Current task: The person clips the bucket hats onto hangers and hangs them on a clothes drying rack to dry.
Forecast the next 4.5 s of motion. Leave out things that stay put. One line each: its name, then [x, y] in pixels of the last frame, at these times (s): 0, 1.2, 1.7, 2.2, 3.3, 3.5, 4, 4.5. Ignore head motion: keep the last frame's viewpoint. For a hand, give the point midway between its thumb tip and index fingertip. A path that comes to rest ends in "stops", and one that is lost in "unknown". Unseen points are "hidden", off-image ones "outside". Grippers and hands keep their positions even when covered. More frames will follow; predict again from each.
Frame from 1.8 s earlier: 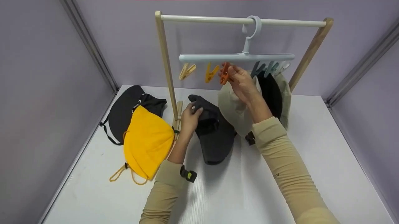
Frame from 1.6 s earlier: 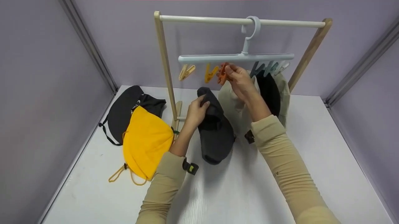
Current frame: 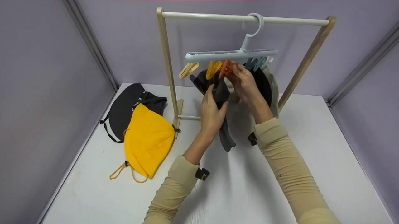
dark gray bucket hat with lettered band: [218, 100] [215, 99] [218, 106] [215, 100] [208, 94] stops
yellow bucket hat: [148, 140] [148, 140] [148, 140] [148, 140] [147, 139] [149, 139] [157, 138] [161, 141]
left hand: [219, 93] [216, 124] [224, 127] [217, 120] [133, 162] [139, 163] [162, 159] [164, 156]
right hand: [229, 64] [220, 100] unknown

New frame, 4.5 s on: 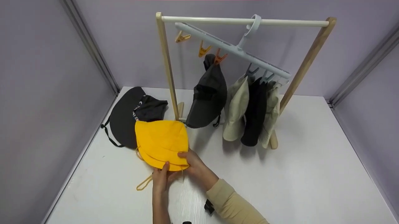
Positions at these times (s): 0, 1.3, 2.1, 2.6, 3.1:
yellow bucket hat: [162, 144] [178, 125] [184, 125] [187, 132] [194, 131]
left hand: [165, 160] [179, 122] [183, 110] [184, 110] [192, 110]
right hand: [176, 151] [186, 142] [183, 147] [198, 98] [205, 56]

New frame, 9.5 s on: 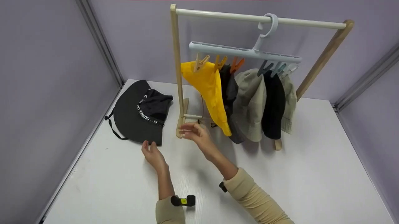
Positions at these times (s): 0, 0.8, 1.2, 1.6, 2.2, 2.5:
dark gray bucket hat with lettered band: [140, 113] [142, 110] [150, 121] [150, 128] [153, 132] hidden
left hand: [150, 139] [156, 137] [167, 147] [172, 155] [179, 159] unknown
right hand: [183, 129] [175, 138] [169, 144] [165, 153] [173, 153] unknown

